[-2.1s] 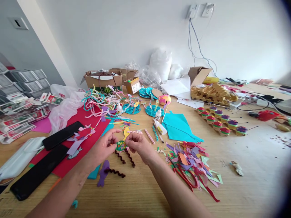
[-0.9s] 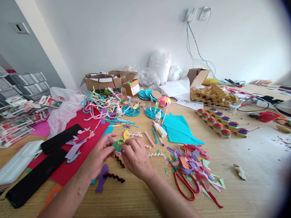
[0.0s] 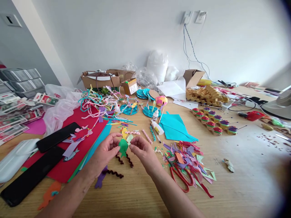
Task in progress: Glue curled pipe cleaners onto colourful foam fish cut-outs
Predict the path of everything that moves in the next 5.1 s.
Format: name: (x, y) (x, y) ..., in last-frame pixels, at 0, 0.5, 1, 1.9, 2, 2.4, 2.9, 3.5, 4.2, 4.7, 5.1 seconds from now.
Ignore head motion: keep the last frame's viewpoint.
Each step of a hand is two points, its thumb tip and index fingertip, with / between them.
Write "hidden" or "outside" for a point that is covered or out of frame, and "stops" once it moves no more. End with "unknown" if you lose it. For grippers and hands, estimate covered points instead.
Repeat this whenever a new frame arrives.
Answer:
green foam fish with colourful scales: (123, 147) (133, 167) (134, 186) (134, 189) stops
glue bottle with yellow label: (157, 128) (157, 128) (157, 128) (157, 128) (157, 128) (156, 126) (158, 142) (149, 171) (167, 176) (170, 176) (169, 173)
left hand: (123, 147)/(122, 136) (131, 166)/(134, 154) (121, 180)/(128, 170) (122, 185)/(139, 185) (121, 184)/(137, 184) (120, 181)/(135, 179) (130, 169)/(133, 163) (148, 168)/(148, 161) (122, 188)/(129, 187) (132, 187)/(135, 181) (132, 185)/(135, 183)
right hand: (128, 145)/(131, 145) (137, 164)/(138, 163) (140, 183)/(137, 180) (161, 133)/(163, 130) (158, 130)/(161, 127) (157, 128)/(159, 126) (160, 145)/(157, 142) (154, 180)/(150, 165) (169, 171)/(169, 166) (174, 170)/(170, 170) (172, 168)/(169, 169)

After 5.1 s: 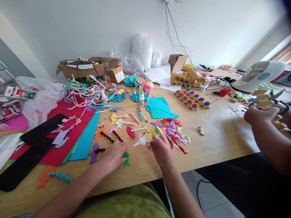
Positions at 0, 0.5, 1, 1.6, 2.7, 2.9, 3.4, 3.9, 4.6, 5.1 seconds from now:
green foam fish with colourful scales: (126, 159) (102, 153) (97, 147) (126, 159) stops
glue bottle with yellow label: (149, 136) (151, 135) (151, 135) (148, 140) (134, 147) (134, 146) (132, 147) (132, 148) (130, 149) (129, 149)
left hand: (123, 157)/(126, 154) (96, 148)/(98, 153) (94, 146)/(93, 148) (122, 156)/(131, 149) (116, 165)/(124, 162) (117, 165)/(125, 163) (118, 166)/(126, 163) (116, 169)/(126, 167) stops
right hand: (153, 134)/(151, 136) (155, 133)/(151, 135) (155, 133)/(151, 135) (148, 142)/(149, 138) (131, 151)/(134, 148) (131, 151)/(134, 146) (128, 152)/(132, 147) (127, 153)/(132, 148) (126, 154)/(131, 149) (125, 153)/(131, 151)

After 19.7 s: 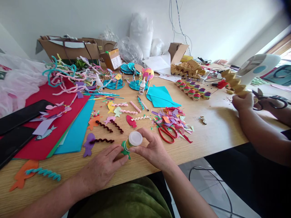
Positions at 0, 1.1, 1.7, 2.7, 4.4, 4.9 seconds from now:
glue bottle with yellow label: (133, 140) (151, 128) (152, 120) (142, 99) (147, 91) (147, 91)
left hand: (114, 162)/(128, 158) (111, 161)/(130, 157) (113, 161)/(127, 152) (148, 106)/(147, 101) unknown
right hand: (128, 147)/(134, 142) (157, 124)/(154, 125) (157, 121)/(156, 118) (137, 115)/(138, 109) (150, 108)/(147, 110) (143, 103)/(142, 104)

